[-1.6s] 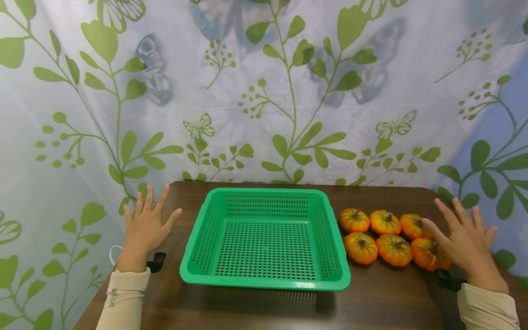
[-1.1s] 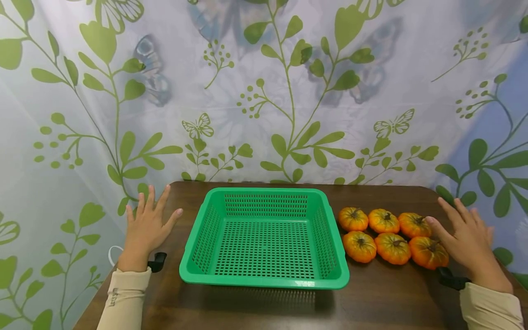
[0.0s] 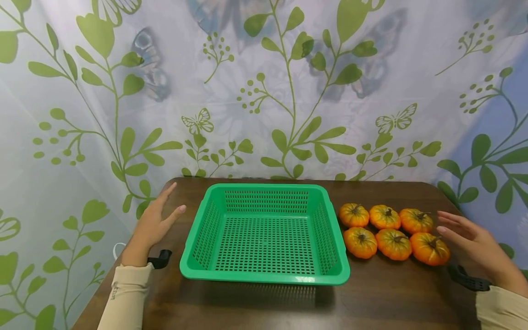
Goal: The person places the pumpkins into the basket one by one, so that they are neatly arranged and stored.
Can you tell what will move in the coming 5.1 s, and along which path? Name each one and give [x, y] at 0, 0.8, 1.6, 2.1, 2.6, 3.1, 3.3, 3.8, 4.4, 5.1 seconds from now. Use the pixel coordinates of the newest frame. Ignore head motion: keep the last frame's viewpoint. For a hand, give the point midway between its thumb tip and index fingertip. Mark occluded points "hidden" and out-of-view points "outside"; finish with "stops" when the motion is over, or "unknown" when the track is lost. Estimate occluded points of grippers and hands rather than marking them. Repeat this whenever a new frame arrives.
small orange pumpkin: [430, 249] [430, 249] [429, 247] [433, 246] [433, 237] [423, 229] [417, 227] [402, 223] [388, 220] [370, 218]
left hand: [182, 196] [198, 201] [210, 207] stops
right hand: [441, 219] [440, 237] [431, 244] [434, 240] [436, 231] [427, 224] [422, 223] [409, 220] [393, 217] [377, 215]

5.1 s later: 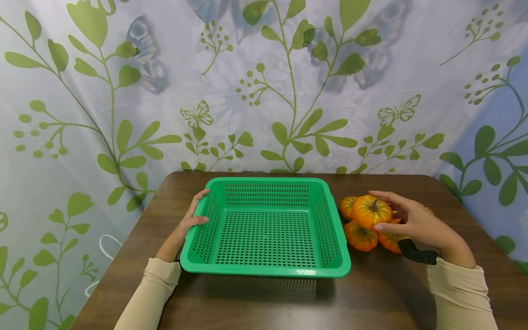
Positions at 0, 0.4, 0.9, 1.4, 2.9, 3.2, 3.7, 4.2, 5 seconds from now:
small orange pumpkin: [372, 212] [363, 212] [353, 212] [342, 209] [305, 200] [297, 201] [284, 198] [273, 197] [255, 203]
right hand: [378, 209] [369, 210] [359, 209] [348, 206] [310, 197] [302, 197] [288, 194] [276, 195] [259, 201]

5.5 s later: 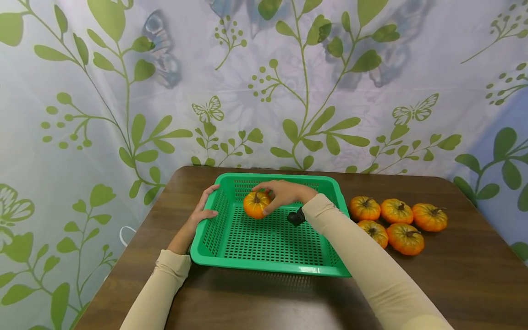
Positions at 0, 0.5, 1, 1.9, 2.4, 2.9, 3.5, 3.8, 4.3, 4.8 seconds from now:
small orange pumpkin: [257, 204] [251, 209] [246, 211] [241, 209] stops
right hand: [261, 202] [256, 206] [249, 209] [244, 204] [252, 200] [257, 193] [259, 181] [262, 175] [269, 172] [281, 172]

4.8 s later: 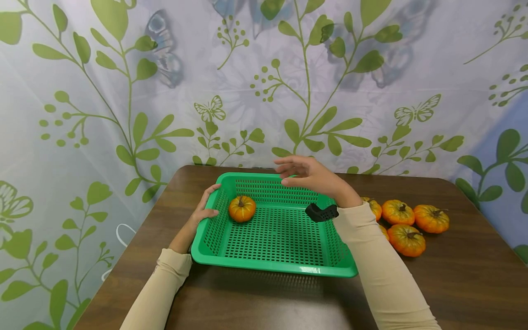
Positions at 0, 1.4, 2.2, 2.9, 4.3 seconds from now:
right hand: [283, 172] [327, 181] [341, 188] [354, 194] [394, 209]

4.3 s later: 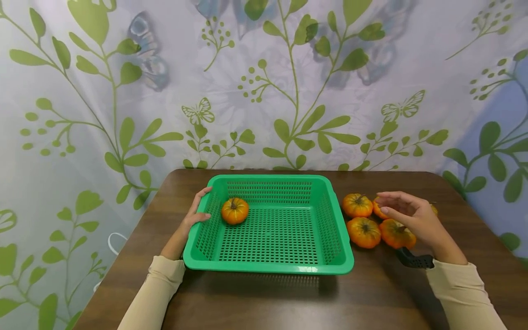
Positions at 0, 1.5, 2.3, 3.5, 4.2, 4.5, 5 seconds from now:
small orange pumpkin: [398, 234] [398, 234] [398, 234] [400, 233] [400, 224] [397, 219] [391, 216]
right hand: [385, 204] [403, 219] [406, 229] [406, 230] [407, 221] [405, 217] [399, 214]

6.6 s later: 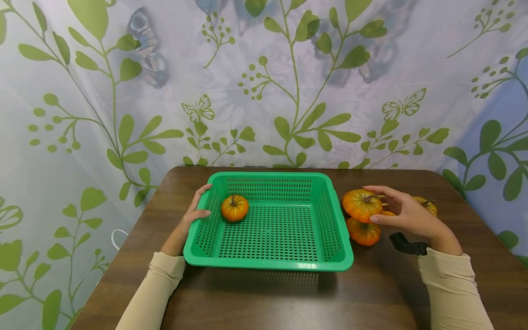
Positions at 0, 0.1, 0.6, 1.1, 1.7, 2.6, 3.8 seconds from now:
small orange pumpkin: [362, 205] [361, 205] [351, 204] [338, 205] [326, 204] [302, 207] [276, 203]
right hand: [371, 204] [370, 203] [360, 203] [346, 203] [333, 202] [308, 206] [282, 200]

